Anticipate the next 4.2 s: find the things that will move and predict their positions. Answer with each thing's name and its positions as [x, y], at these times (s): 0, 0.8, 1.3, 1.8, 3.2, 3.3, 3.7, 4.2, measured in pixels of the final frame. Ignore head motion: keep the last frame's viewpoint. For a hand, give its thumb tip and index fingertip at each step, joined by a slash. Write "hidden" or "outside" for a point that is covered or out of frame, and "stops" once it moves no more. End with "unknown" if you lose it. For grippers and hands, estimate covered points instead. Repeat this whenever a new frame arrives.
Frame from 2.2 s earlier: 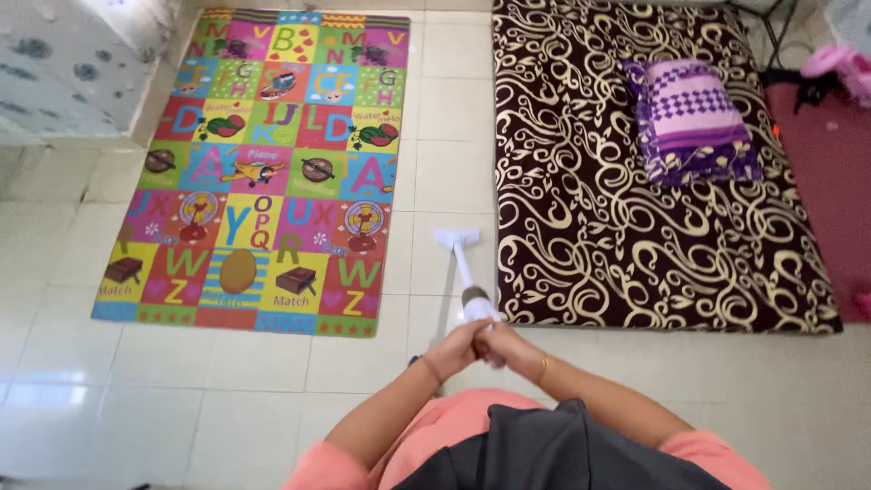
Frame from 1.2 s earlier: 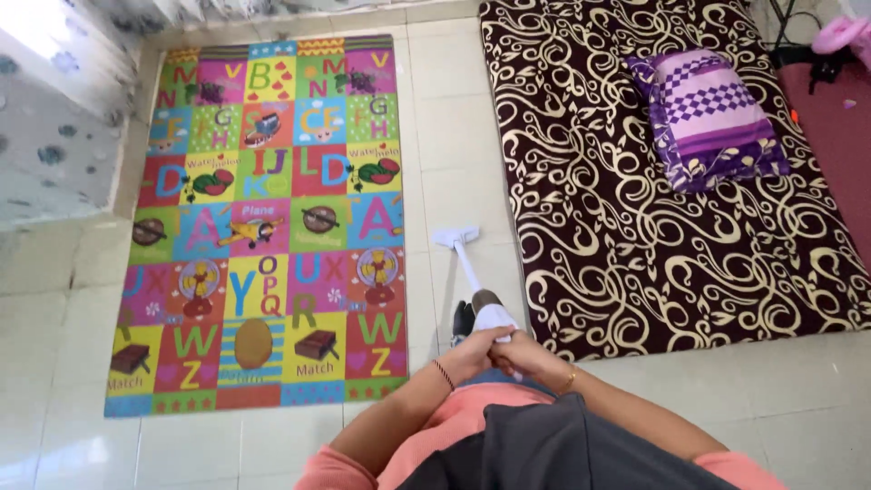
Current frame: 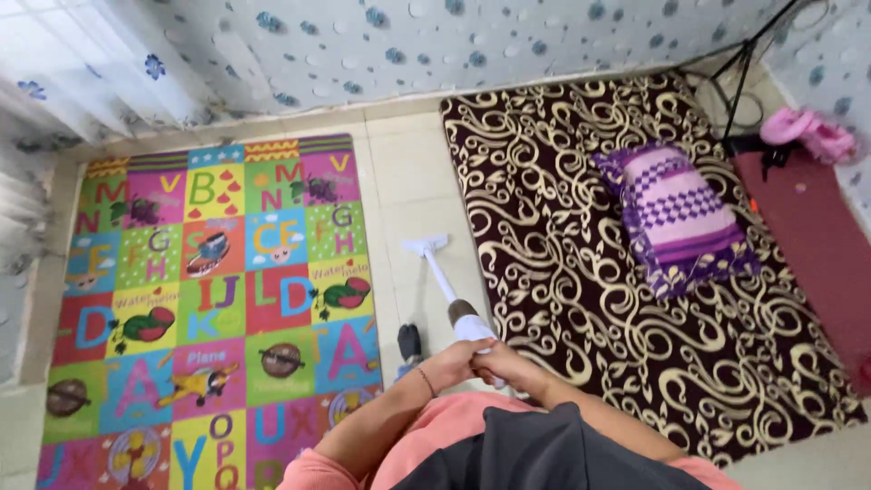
white stick vacuum cleaner: [459, 308] [419, 172] [428, 119] [399, 99] [274, 72] [281, 76] [308, 77] [284, 89]
left hand: [493, 338]/[502, 352] [440, 197]/[444, 210] [453, 143]/[459, 158] [455, 115]/[455, 133] [312, 55]/[326, 62] [313, 53]/[327, 58] [335, 60]/[341, 72] [314, 70]/[318, 78]
right hand: [473, 360]/[476, 364] [423, 216]/[420, 219] [437, 156]/[442, 157] [445, 113]/[443, 116] [318, 66]/[309, 73] [324, 75]/[321, 82] [347, 63]/[344, 74] [325, 79]/[328, 84]

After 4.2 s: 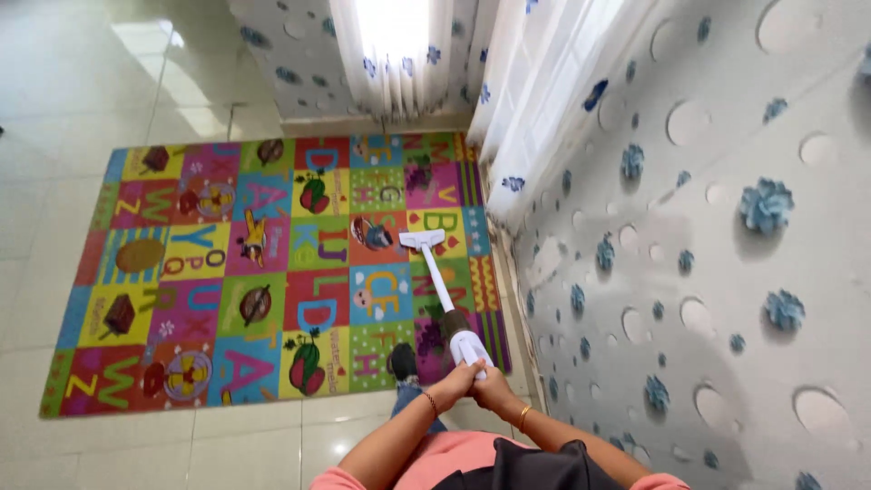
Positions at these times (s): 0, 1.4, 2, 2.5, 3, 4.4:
white stick vacuum cleaner: [453, 318] [427, 290] [418, 401] [405, 306] [392, 243] [399, 417]
left hand: [485, 356]/[487, 357] [450, 325]/[460, 340] [455, 449]/[465, 463] [435, 333]/[445, 342] [408, 265]/[417, 271] [453, 459]/[468, 461]
right hand: [459, 374]/[461, 375] [436, 347]/[432, 334] [432, 482]/[429, 468] [415, 365]/[413, 357] [401, 292]/[399, 294] outside/[435, 480]

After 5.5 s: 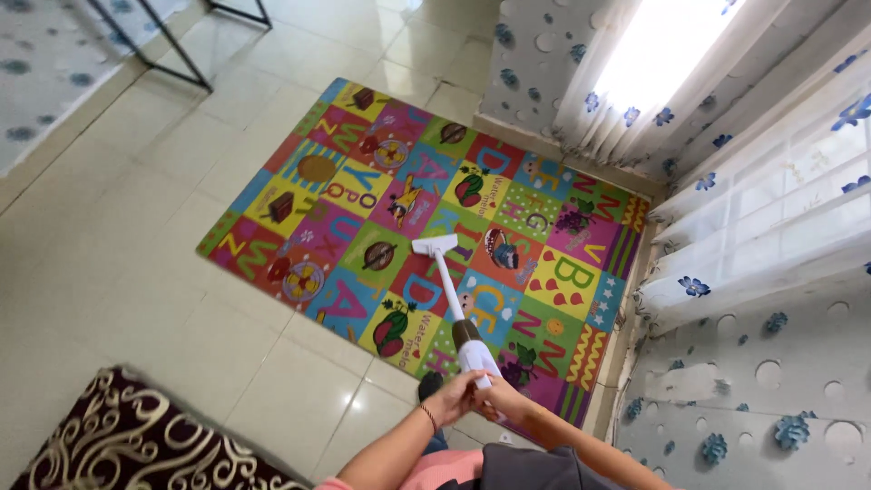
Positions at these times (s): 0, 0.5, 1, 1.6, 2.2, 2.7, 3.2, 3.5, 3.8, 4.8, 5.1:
white stick vacuum cleaner: [463, 328] [465, 472] [450, 434] [366, 323] [360, 320] [396, 327] [480, 363] [472, 383] [426, 394] [215, 377] [189, 335]
left hand: [483, 368]/[494, 373] outside [511, 483]/[518, 472] [409, 348]/[416, 344] [403, 339]/[414, 338] [443, 334]/[452, 331] [539, 358]/[549, 355] [535, 376]/[543, 369] [492, 393]/[500, 383] [242, 387]/[269, 376] [217, 339]/[243, 330]
right hand: [475, 400]/[466, 378] outside outside [406, 382]/[403, 374] [410, 372]/[408, 368] [453, 365]/[456, 363] [567, 396]/[574, 393] [559, 408]/[557, 407] [513, 425]/[517, 424] [259, 419]/[258, 406] [229, 368]/[242, 366]

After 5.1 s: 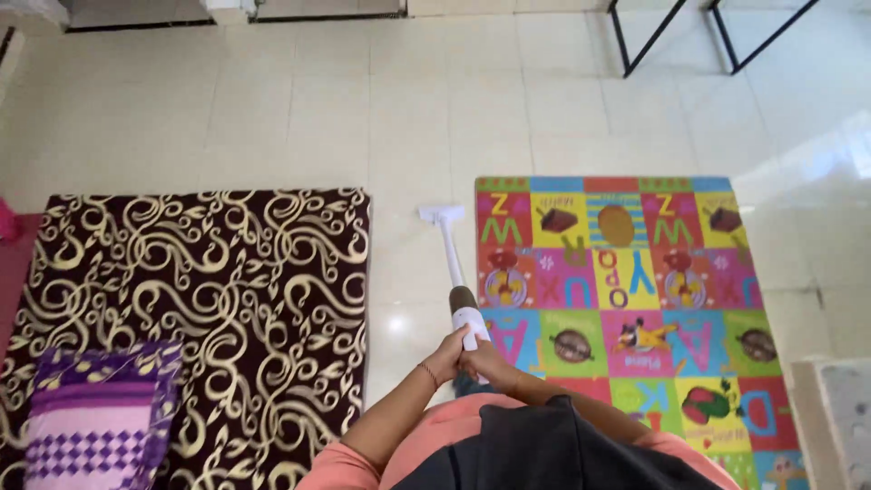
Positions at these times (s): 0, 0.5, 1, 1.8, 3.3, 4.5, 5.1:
white stick vacuum cleaner: [460, 294] [461, 214] [434, 121] [449, 7] outside outside outside
left hand: [470, 321]/[487, 334] [467, 237]/[482, 253] [436, 139]/[449, 153] [454, 25]/[466, 50] outside outside outside
right hand: [457, 358]/[461, 360] [461, 271]/[464, 276] [423, 166]/[423, 165] [442, 37]/[445, 42] outside outside outside

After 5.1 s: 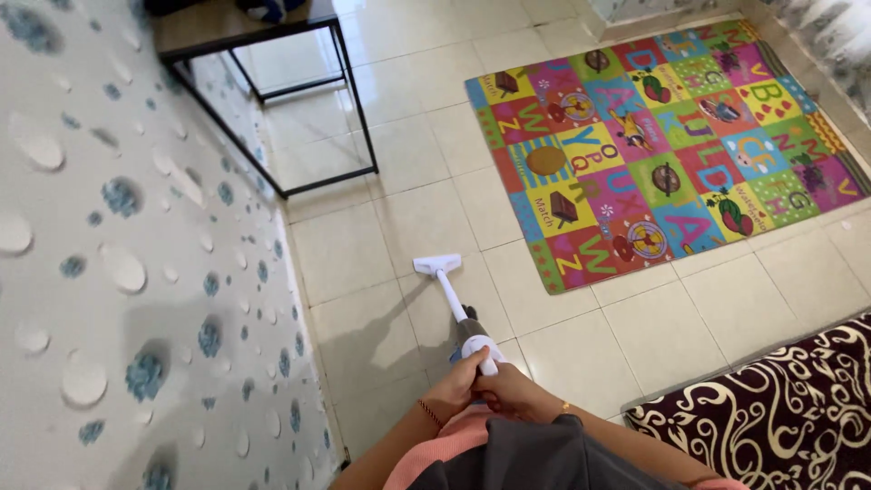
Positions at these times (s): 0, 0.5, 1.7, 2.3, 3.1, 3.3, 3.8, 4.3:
white stick vacuum cleaner: [468, 327] [461, 235] [512, 286] [516, 246] [499, 167] [492, 145] [460, 71] [440, 20]
left hand: [485, 346]/[500, 358] [472, 254]/[484, 272] [539, 320]/[554, 333] [543, 277]/[551, 286] [524, 190]/[532, 200] [515, 161]/[520, 170] [475, 86]/[481, 97] [456, 34]/[459, 45]
right hand: [474, 383]/[481, 387] [462, 289]/[460, 280] [529, 343]/[526, 337] [529, 298]/[525, 305] [508, 213]/[510, 219] [499, 187]/[503, 191] [464, 101]/[466, 109] [446, 47]/[447, 54]

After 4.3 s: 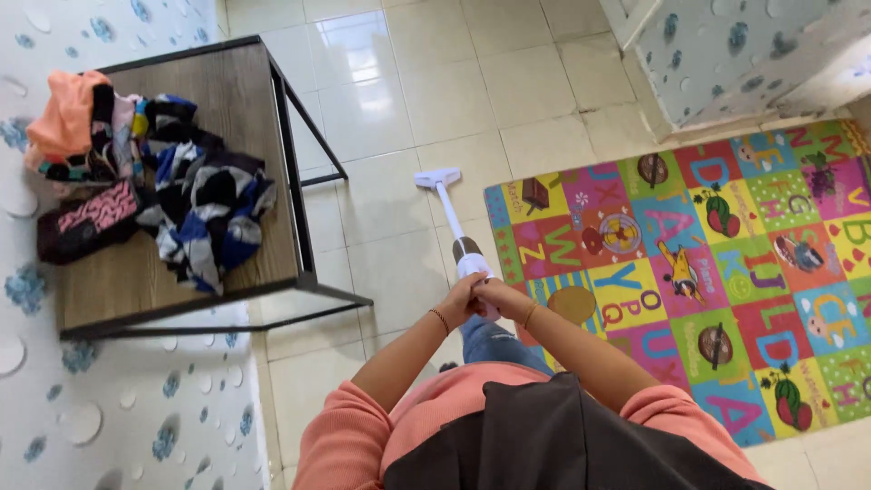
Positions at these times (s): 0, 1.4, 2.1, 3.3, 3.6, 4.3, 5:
white stick vacuum cleaner: [464, 245] [382, 28] outside outside outside outside outside
left hand: [485, 270]/[488, 284] [399, 43]/[409, 61] outside outside outside outside outside
right hand: [469, 290]/[470, 297] [386, 68]/[388, 76] outside outside outside outside outside

